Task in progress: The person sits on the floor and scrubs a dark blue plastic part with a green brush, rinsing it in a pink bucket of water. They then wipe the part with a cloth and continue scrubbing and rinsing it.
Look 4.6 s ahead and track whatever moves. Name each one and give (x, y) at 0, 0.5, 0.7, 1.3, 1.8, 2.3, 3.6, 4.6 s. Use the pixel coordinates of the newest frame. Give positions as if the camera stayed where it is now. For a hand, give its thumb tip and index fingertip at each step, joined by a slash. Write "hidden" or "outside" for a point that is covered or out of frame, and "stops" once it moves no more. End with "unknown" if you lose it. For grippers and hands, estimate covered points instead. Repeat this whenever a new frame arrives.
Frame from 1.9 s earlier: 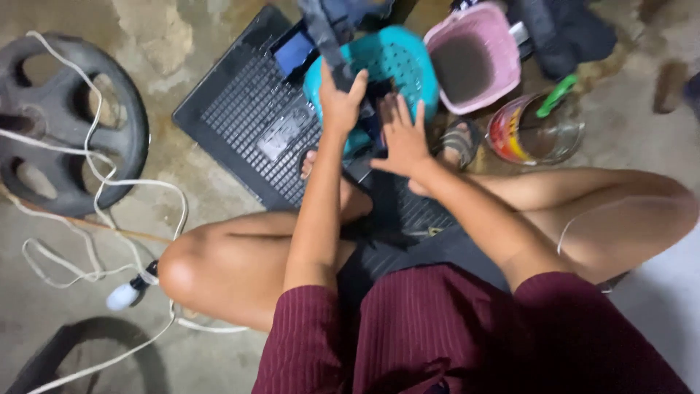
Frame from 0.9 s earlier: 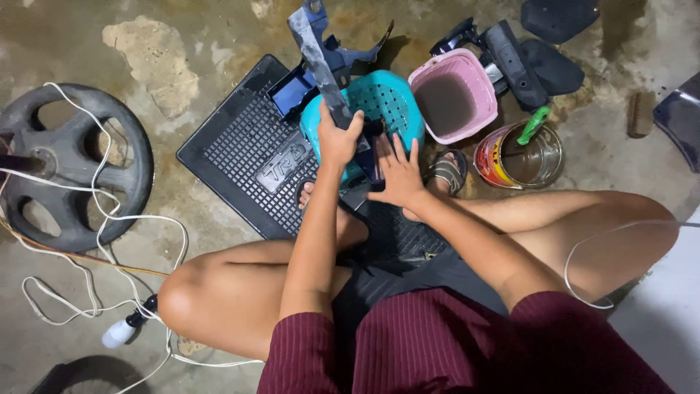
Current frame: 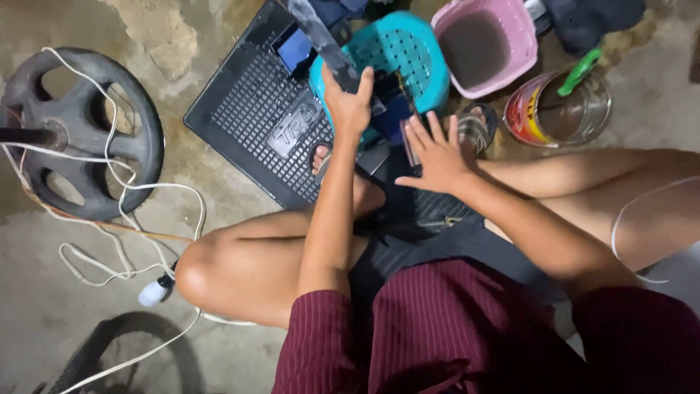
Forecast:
dark blue angled plastic panel: (359, 83) (338, 89) (334, 84) (346, 86) (363, 97) (367, 97) (369, 96) (373, 96)
folded reddish-brown sandpaper: (409, 142) (436, 102) (462, 85) (460, 83) (464, 71) (461, 71) (420, 95) (423, 86)
left hand: (368, 69)/(327, 57) (330, 84)/(333, 78) (321, 83)/(341, 61) (342, 91)/(329, 83) (373, 111)/(370, 128) (383, 121)/(361, 97) (394, 117)/(369, 84) (396, 122)/(372, 88)
right hand: (395, 181)/(407, 122) (439, 108)/(437, 97) (464, 92)/(457, 80) (449, 97)/(455, 69) (467, 81)/(460, 57) (467, 78)/(457, 58) (420, 112)/(407, 87) (415, 103)/(415, 90)

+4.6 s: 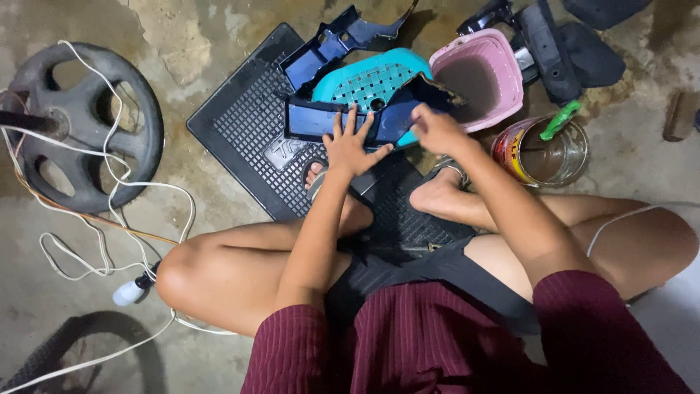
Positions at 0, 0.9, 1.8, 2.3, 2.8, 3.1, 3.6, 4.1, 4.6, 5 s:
folded reddish-brown sandpaper: (419, 118) (414, 135) (429, 121) (421, 128) (410, 143) (419, 132) (404, 138) (400, 143) (405, 148) (412, 130)
right hand: (410, 133)/(411, 121) (405, 147)/(404, 133) (423, 131)/(421, 115) (419, 140)/(414, 123) (409, 150)/(400, 134) (415, 140)/(411, 119) (414, 161)/(396, 126) (407, 165)/(394, 130) (404, 161)/(394, 136) (421, 148)/(403, 118)

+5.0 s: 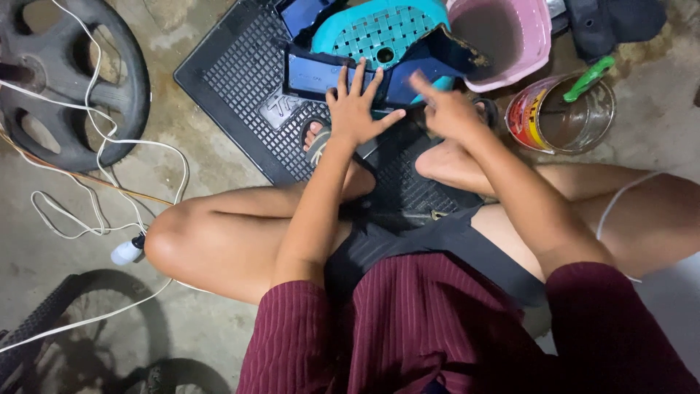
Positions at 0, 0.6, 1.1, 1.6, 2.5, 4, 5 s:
folded reddish-brown sandpaper: (421, 88) (404, 90) (420, 75) (404, 99) (436, 80) (420, 72) (410, 94)
right hand: (430, 108)/(412, 73) (423, 112)/(394, 83) (419, 114)/(417, 62) (403, 141)/(402, 85) (433, 101)/(425, 67) (436, 101)/(411, 59) (436, 110)/(400, 86)

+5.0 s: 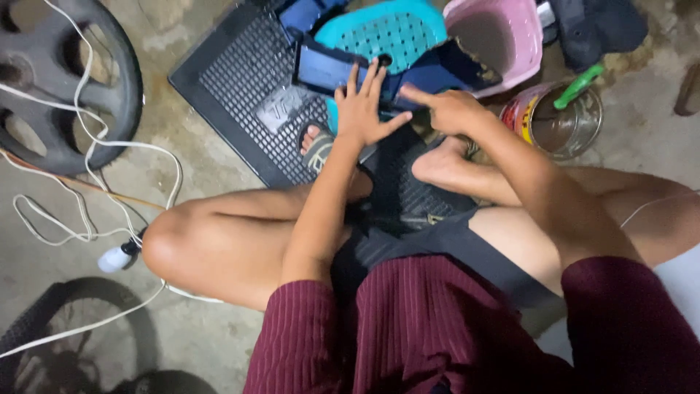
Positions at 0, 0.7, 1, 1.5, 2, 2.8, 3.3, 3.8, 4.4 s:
folded reddish-brown sandpaper: (410, 98) (407, 99) (408, 103) (416, 111) (408, 117) (402, 113) (409, 110) (412, 109) (403, 107)
right hand: (437, 114)/(401, 91) (430, 122)/(398, 92) (423, 123)/(398, 94) (418, 126)/(398, 101) (403, 129)/(395, 105) (392, 115)/(384, 105) (403, 118)/(402, 92) (410, 111)/(398, 101) (406, 108)/(391, 100)

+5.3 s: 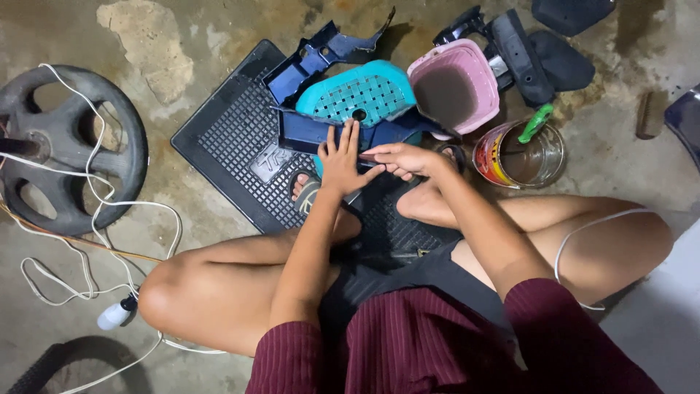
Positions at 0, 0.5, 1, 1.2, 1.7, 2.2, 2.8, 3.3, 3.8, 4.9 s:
folded reddish-brown sandpaper: (373, 158) (378, 156) (388, 158) (392, 167) (385, 161) (388, 166) (409, 149) (398, 151) (389, 143) (389, 132)
left hand: (385, 171)/(356, 122) (385, 171)/(357, 123) (385, 170)/(358, 122) (386, 172)/(360, 123) (384, 171)/(359, 122) (385, 172)/(359, 123) (395, 148)/(361, 120) (370, 152)/(363, 123) (367, 130)/(369, 121) (370, 136)/(360, 125)
right hand: (376, 156)/(362, 151) (376, 156)/(364, 151) (386, 157)/(375, 149) (391, 167)/(380, 158) (384, 160)/(374, 155) (388, 166)/(378, 159) (411, 152)/(404, 139) (404, 159)/(393, 139) (394, 156)/(387, 137) (395, 140)/(388, 130)

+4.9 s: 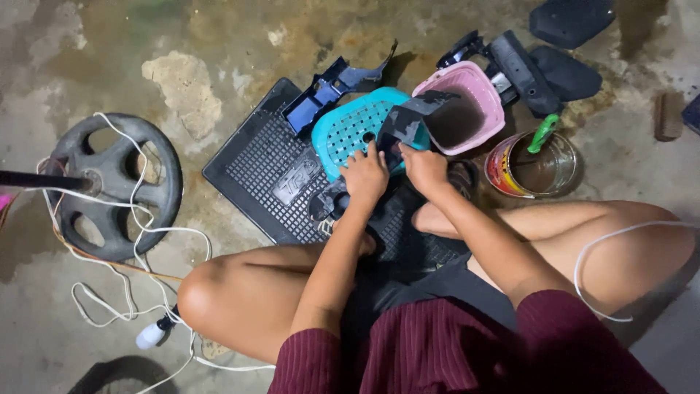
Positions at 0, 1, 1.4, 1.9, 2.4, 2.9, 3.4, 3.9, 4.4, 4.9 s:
folded reddish-brown sandpaper: (400, 149) (398, 149) (396, 163) (398, 152) (397, 150) (399, 148) (399, 155) (397, 161) (402, 150) (417, 145)
left hand: (381, 153)/(372, 144) (387, 154)/(371, 142) (387, 153)/(371, 138) (387, 154)/(372, 138) (387, 154)/(374, 137) (375, 161)/(374, 137) (375, 166)/(376, 138) (374, 167)/(376, 137) (374, 170)/(377, 136) (372, 158)/(380, 131)
right hand: (406, 156)/(399, 147) (403, 152)/(397, 145) (398, 168)/(394, 161) (402, 157)/(397, 147) (402, 156)/(395, 142) (404, 153)/(397, 143) (402, 162)/(395, 149) (399, 171)/(391, 156) (405, 157)/(398, 145) (421, 151)/(415, 141)

